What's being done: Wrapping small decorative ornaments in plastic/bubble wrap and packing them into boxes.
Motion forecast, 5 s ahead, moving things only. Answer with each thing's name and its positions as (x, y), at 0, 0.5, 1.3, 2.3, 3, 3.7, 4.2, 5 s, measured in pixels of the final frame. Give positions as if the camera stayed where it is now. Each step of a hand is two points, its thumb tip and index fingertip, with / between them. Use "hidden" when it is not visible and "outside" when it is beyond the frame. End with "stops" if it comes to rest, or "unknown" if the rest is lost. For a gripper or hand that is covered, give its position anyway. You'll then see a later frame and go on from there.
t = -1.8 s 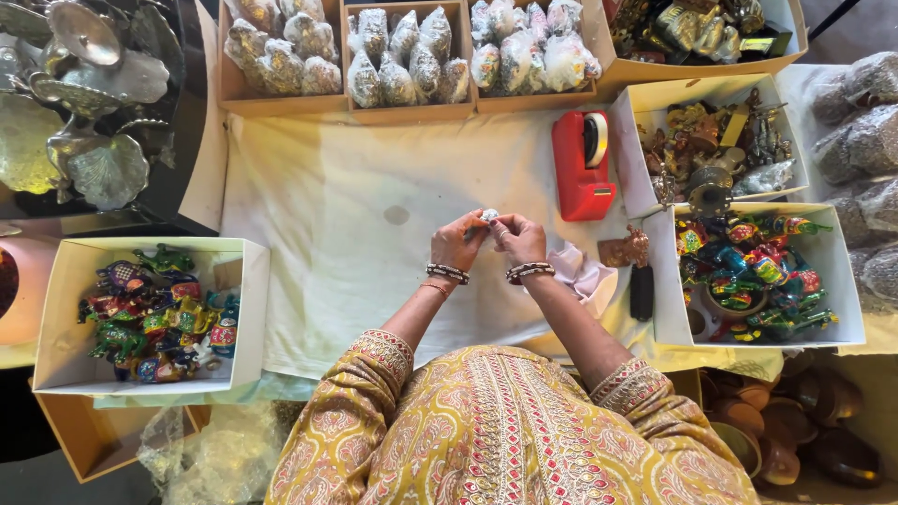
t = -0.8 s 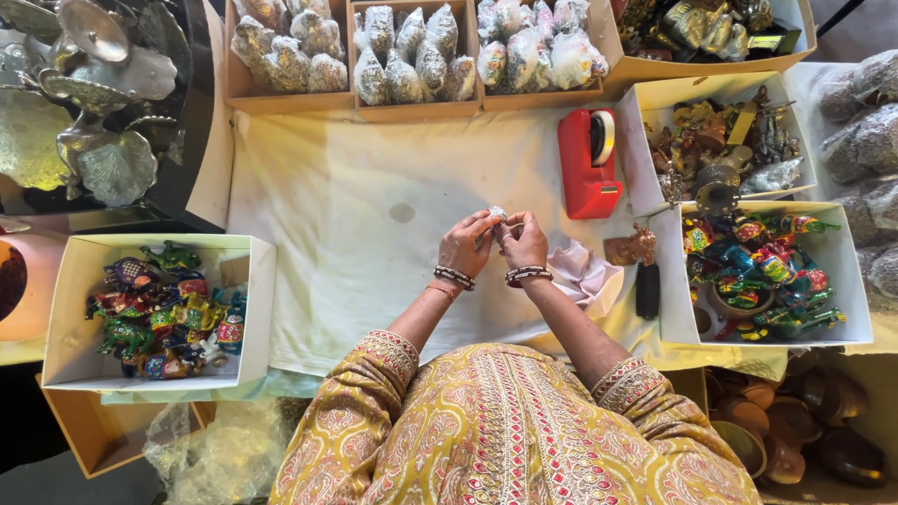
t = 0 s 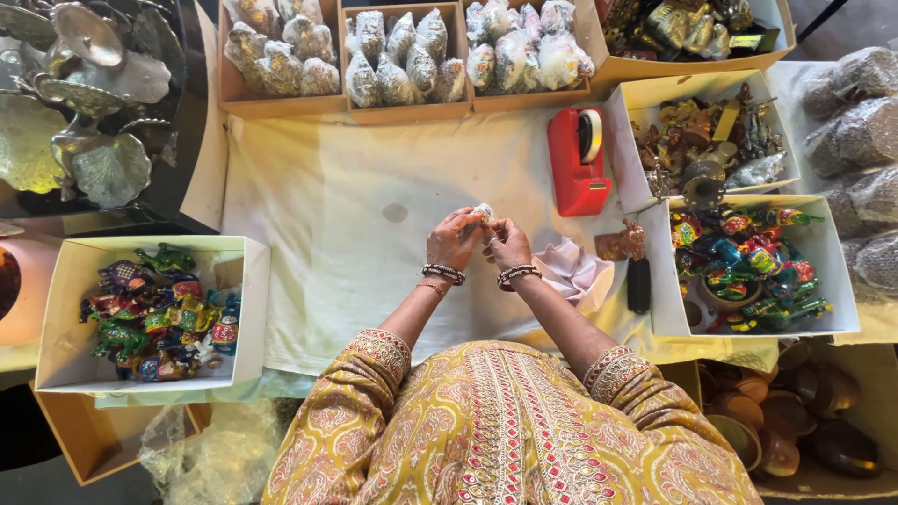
bubble-wrapped silver ornament: (481, 217) (483, 220) (447, 226) (470, 259) (473, 253) (469, 260) (475, 257) (482, 265)
left hand: (478, 226)/(478, 213) (482, 224)/(481, 215) (430, 211)/(419, 203) (453, 248)/(456, 244) (470, 265)/(470, 256) (466, 265)/(458, 251) (467, 262)/(465, 258) (477, 268)/(479, 264)
right hand: (484, 226)/(491, 231) (502, 232)/(499, 235) (490, 249)/(487, 232) (470, 274)/(478, 249) (478, 260)/(479, 252) (475, 256)/(474, 255) (498, 253)/(483, 242) (496, 268)/(491, 265)

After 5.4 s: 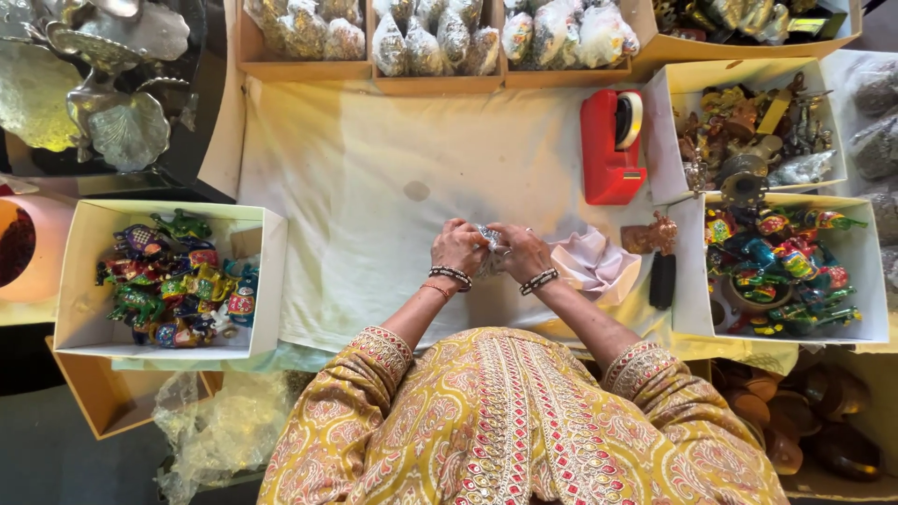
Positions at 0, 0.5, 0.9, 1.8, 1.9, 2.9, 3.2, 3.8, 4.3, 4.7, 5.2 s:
strip of clear tape: hidden hidden hidden hidden hidden hidden hidden (629, 150) (617, 186) (592, 207) (488, 242)
right hand: (503, 243)/(497, 230) (497, 251)/(496, 249) (494, 249)/(495, 246) (491, 251)/(493, 248) (493, 251)/(492, 246) (640, 164)/(645, 162) (621, 156)/(627, 162) (630, 157)/(635, 164) (617, 180)/(611, 194) (596, 197)/(593, 199) (487, 240)/(488, 246)

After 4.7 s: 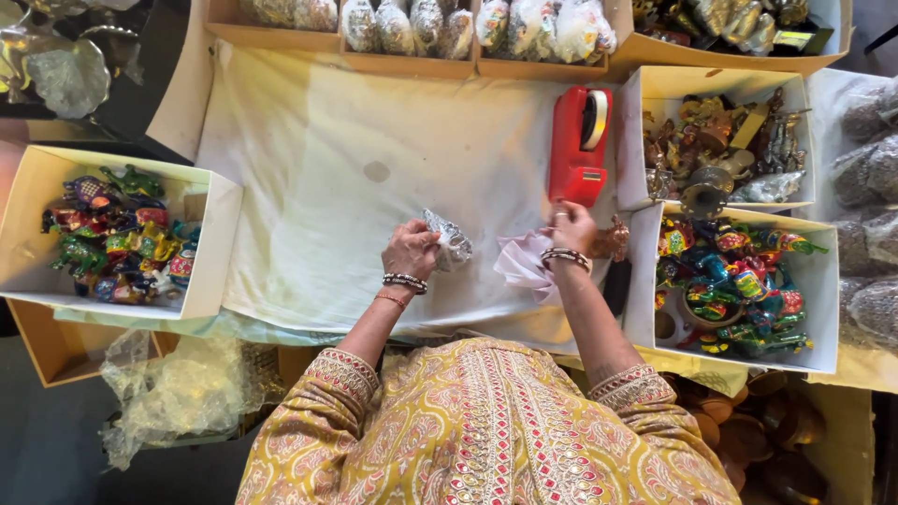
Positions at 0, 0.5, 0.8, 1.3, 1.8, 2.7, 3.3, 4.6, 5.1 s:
bubble-wrapped silver ornament: (449, 240) (441, 235) (440, 235) (442, 232) (441, 228) (446, 229) (393, 204) (375, 222) (299, 122)
strip of clear tape: (556, 210) (447, 237) (444, 241) hidden hidden hidden hidden hidden hidden
left hand: (437, 243)/(439, 238) (436, 245)/(437, 242) (435, 246)/(423, 231) (438, 243)/(438, 237) (439, 256)/(437, 231) (443, 258)/(434, 219) (373, 210)/(385, 208) (364, 226)/(362, 215) (308, 144)/(289, 124)
right hand: (560, 201)/(558, 203) (446, 234)/(447, 241) (444, 237)/(447, 246) (442, 242)/(457, 255) (446, 246)/(459, 251) (480, 261)/(480, 266) (489, 252)/(487, 255) (400, 244)/(406, 230) (405, 250)/(425, 199)

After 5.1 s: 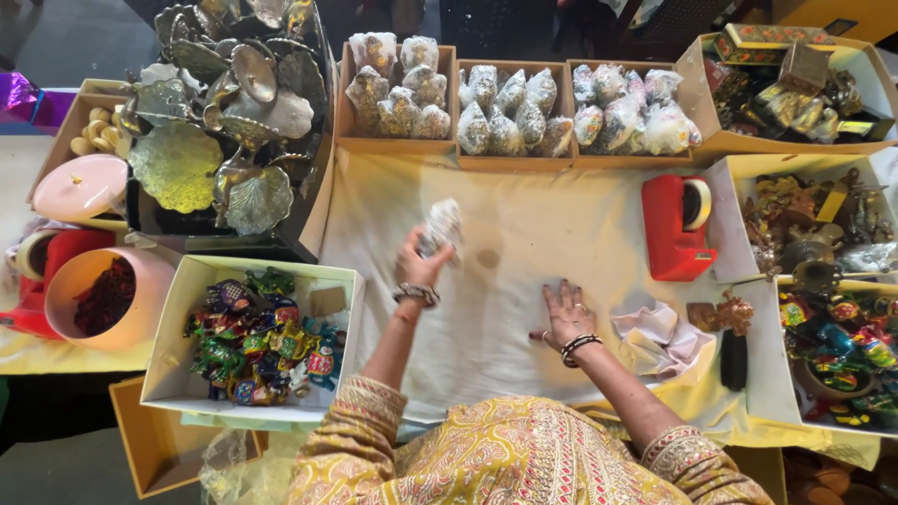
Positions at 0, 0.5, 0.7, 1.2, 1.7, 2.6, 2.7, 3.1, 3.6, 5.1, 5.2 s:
bubble-wrapped silver ornament: (442, 227) (358, 105) (355, 98) (356, 92) (365, 100) (387, 46) (389, 55) (404, 12) (497, 77) (558, 91) (558, 91)
left hand: (452, 247)/(431, 229) (375, 119)/(344, 102) (373, 110)/(344, 95) (368, 107)/(340, 85) (375, 121)/(347, 95) (402, 58)/(379, 41) (402, 67)/(381, 50) (417, 31)/(384, 8) (514, 86)/(489, 71) (581, 151)/(576, 109) (578, 226)/(584, 191)

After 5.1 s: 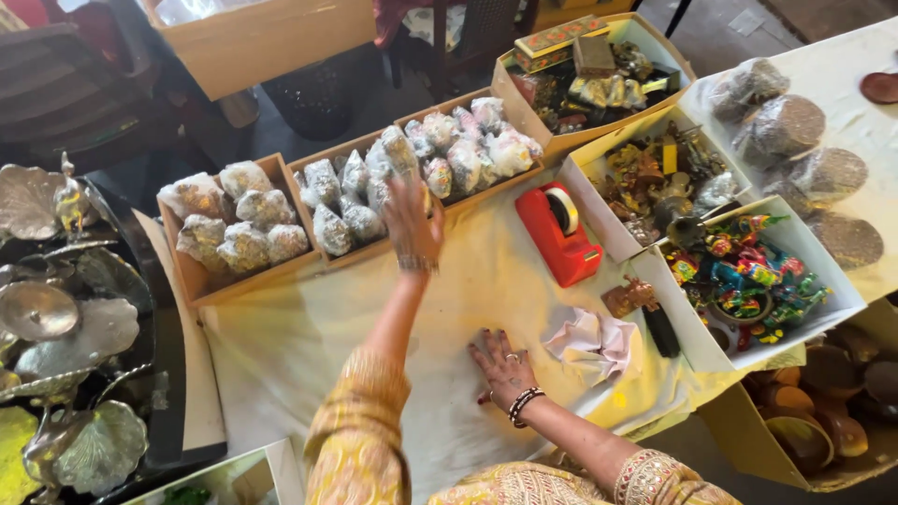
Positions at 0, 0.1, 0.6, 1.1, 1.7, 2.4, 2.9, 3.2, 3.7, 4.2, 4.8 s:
pale pink cloth: (592, 342) (592, 342) (592, 342) (617, 358) (604, 384) (585, 386) (583, 386) (583, 387) (506, 387) (506, 384) (516, 391)
left hand: (439, 210)/(414, 179) (470, 279)/(460, 246) (460, 364)/(446, 330) (472, 403)/(461, 368) (587, 474)/(593, 441) (605, 486)/(595, 487) (467, 462)/(428, 444) (476, 479)/(445, 460) (480, 471)/(446, 443) outside outside
right hand: (480, 403)/(472, 345) (479, 400)/(470, 344) (482, 403)/(472, 347) (543, 361)/(546, 344) (607, 400)/(611, 389) (593, 395)/(584, 376) (593, 398)/(579, 374) (597, 390)/(580, 375) (521, 391)/(503, 374) (519, 402)/(487, 379) (526, 412)/(500, 384)

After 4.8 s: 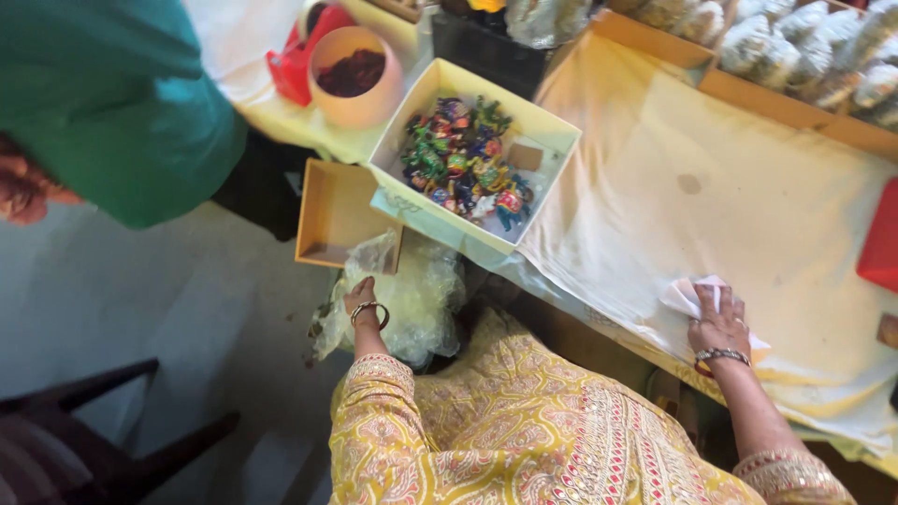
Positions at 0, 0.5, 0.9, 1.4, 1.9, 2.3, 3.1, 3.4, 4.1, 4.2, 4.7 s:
pale pink cloth: (700, 302) (696, 319) (698, 324) (741, 343) outside outside stops
clear bubble wrap sheet: (369, 257) (365, 251) (384, 197) (677, 326) (757, 338) (781, 339) (796, 319) (803, 331) (767, 306) (758, 279) (741, 299)
left hand: (372, 277)/(365, 277) (366, 269)/(347, 265) (439, 239)/(424, 203) (676, 391)/(704, 351) (743, 386)/(763, 350) (749, 311)/(751, 290) (731, 279)/(735, 284) (755, 302)/(762, 308) (721, 291)/(714, 286) (727, 277)/(720, 270) (711, 337)/(722, 318)
right hand: (694, 319)/(697, 283) (683, 333)/(689, 299) (683, 343)/(687, 306) (705, 353)/(694, 317) (788, 362)/(853, 327) (784, 330)/(773, 315) (841, 315)/(825, 312) (806, 323)/(794, 307) (813, 308)/(798, 307) (810, 313)/(812, 301) (761, 348)/(757, 321)

